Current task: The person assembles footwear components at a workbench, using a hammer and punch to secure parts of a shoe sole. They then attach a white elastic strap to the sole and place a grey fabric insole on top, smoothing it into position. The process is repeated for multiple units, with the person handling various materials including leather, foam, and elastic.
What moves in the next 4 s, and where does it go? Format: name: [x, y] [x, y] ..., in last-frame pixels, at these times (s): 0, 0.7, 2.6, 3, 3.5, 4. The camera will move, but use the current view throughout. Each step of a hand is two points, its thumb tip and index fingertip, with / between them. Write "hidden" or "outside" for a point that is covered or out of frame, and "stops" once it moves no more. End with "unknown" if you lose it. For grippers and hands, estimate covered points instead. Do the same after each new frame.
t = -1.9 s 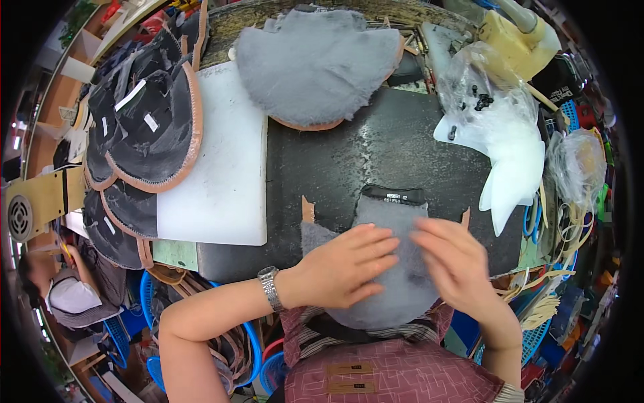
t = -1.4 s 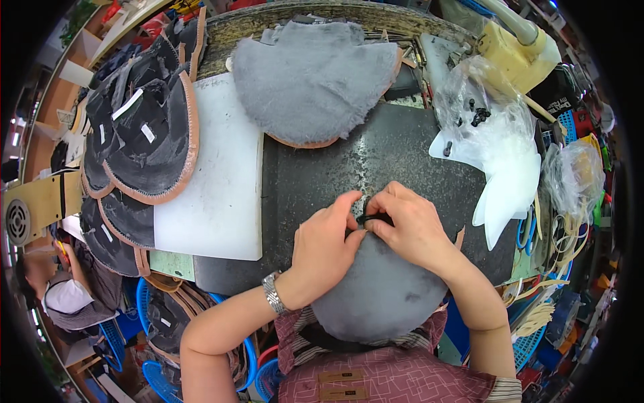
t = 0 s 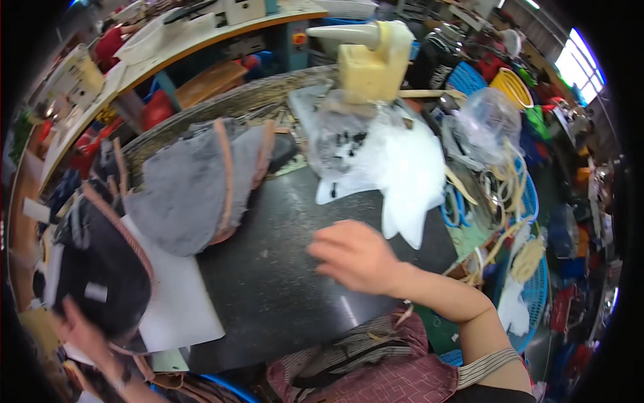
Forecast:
black shoe upper with grey fur lining: [101, 277] [294, 284] stops
white crescent toe stiffener: hidden [414, 215] [404, 236] [316, 292] [306, 327] [305, 327]
left hand: [65, 297]/[60, 287] [405, 219]/[410, 189] [396, 257]/[397, 255] [294, 285]/[272, 275] [274, 331]/[243, 300] [260, 287]/[243, 264]
right hand: [325, 269]/[316, 249] [427, 186]/[433, 181] [436, 222]/[428, 213] [449, 202]/[443, 177] [345, 307]/[347, 305] [347, 262]/[358, 250]

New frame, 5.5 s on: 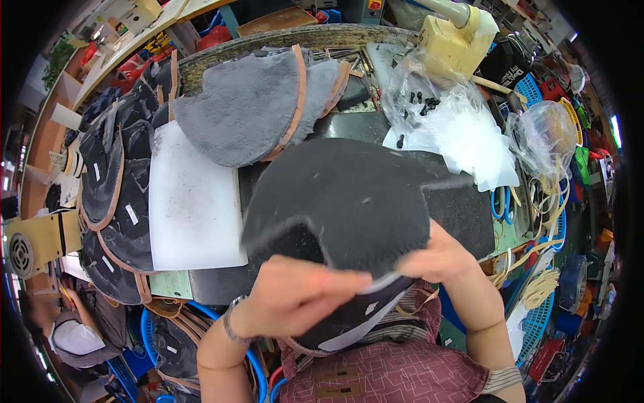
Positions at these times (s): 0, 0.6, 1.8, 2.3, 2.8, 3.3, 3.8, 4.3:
grey fur-lined shoe upper: [241, 109] [241, 109] [241, 109] [241, 109] [241, 109] [241, 109] [212, 134] hidden
black shoe upper with grey fur lining: [342, 232] [351, 278] [359, 289] [361, 275] [374, 241] [274, 82] [270, 82] hidden
stack of fur-lined shoe uppers: [322, 91] [322, 91] [322, 91] [322, 91] [322, 91] [322, 91] [294, 134] [112, 131]
left hand: [340, 282]/[364, 255] [321, 229]/[329, 212] [340, 251]/[348, 225] [373, 279]/[367, 227] [221, 213]/[205, 191] [195, 216]/[172, 207] [283, 111]/[257, 85] [87, 210]/[93, 190]
right hand: [403, 258]/[378, 219] [373, 226]/[364, 211] [407, 315]/[384, 311] [408, 304]/[383, 288] [407, 293]/[398, 292] [302, 121]/[291, 83] [326, 81]/[320, 87] [99, 220]/[94, 168]

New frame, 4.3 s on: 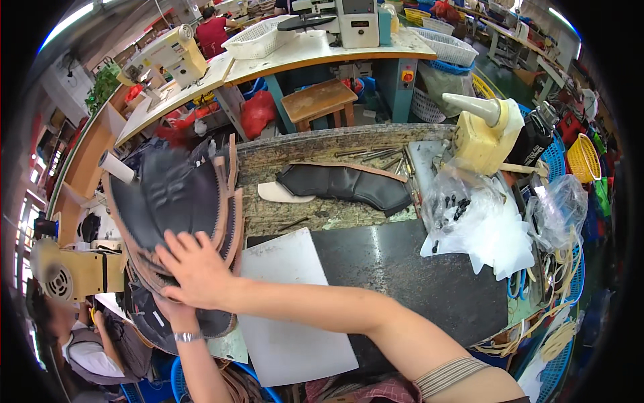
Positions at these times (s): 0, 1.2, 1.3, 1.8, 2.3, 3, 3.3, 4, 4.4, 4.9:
stack of fur-lined shoe uppers: [181, 217] [196, 244] [218, 228] stops
black leather shoe upper with tan trim: [171, 196] [179, 233] [191, 238] [452, 275] stops
wooden-handled hammer: hidden [457, 177] [457, 177] [457, 177] [457, 177] [459, 172] [438, 141] [378, 178] [394, 190] [407, 220]
smartphone: hidden hidden [535, 196] [535, 196] [535, 196] [535, 196] [539, 196] [534, 180] [531, 180] [529, 181]
clear bag of small black parts: [455, 201] [455, 201] [450, 205] [442, 217] [453, 215] stops
crumpled clear plastic bag: [558, 210] [558, 210] [558, 210] [558, 210] [566, 242] [567, 259] [557, 240] stops
left hand: [148, 275]/[152, 255] [184, 286]/[182, 277] [197, 307]/[197, 295] [417, 268]/[426, 217] [482, 196]/[477, 188] [471, 180]/[475, 174] [450, 146]/[450, 139] [392, 187]/[401, 178] [401, 211]/[413, 203] [414, 255]/[430, 245]
right hand: [169, 294]/[164, 247] [489, 169]/[490, 161] [466, 185]/[470, 170] [473, 236]/[467, 219] [544, 245]/[545, 245] [530, 240]/[528, 228] [539, 222]/[550, 191] [528, 206]/[548, 180] [520, 201]/[544, 181] [520, 201]/[544, 183]

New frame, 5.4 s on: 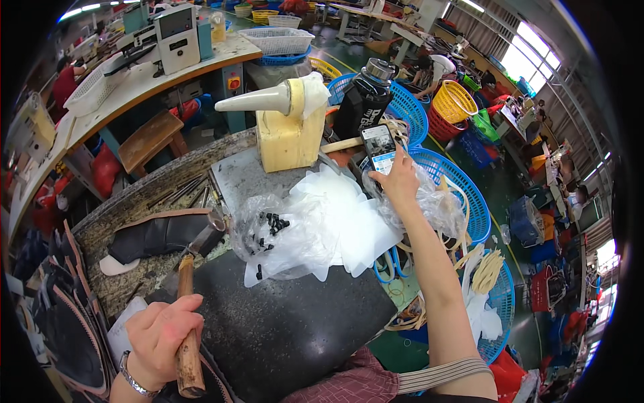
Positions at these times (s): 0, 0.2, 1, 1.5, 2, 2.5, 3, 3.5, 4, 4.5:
black leather shoe upper with tan trim: [211, 383] [211, 383] [211, 383] outside [193, 402] [206, 399] stops
wooden-handled hammer: [187, 284] [191, 293] [225, 302] [211, 338] [184, 345] [191, 360] [193, 357] [184, 372] [190, 349] [201, 341]
metal hole punch: hidden hidden [136, 263] outside [154, 394] [127, 367] [147, 362] [163, 368] [153, 360] [151, 357]
left hand: [196, 323]/[194, 318] [203, 328]/[200, 324] [137, 283]/[136, 277] outside [201, 397]/[195, 395] [125, 370]/[135, 369] [153, 364]/[154, 361] [166, 369]/[161, 370] [159, 362]/[160, 362] [152, 355]/[156, 355]
right hand: [370, 175]/[400, 147] [368, 168]/[391, 143] [214, 325]/[207, 310] [214, 363]/[199, 343] [195, 361]/[169, 345] [198, 370]/[173, 354] [202, 370]/[175, 352] [176, 377]/[165, 363] [193, 364]/[187, 354] [202, 357]/[200, 351]

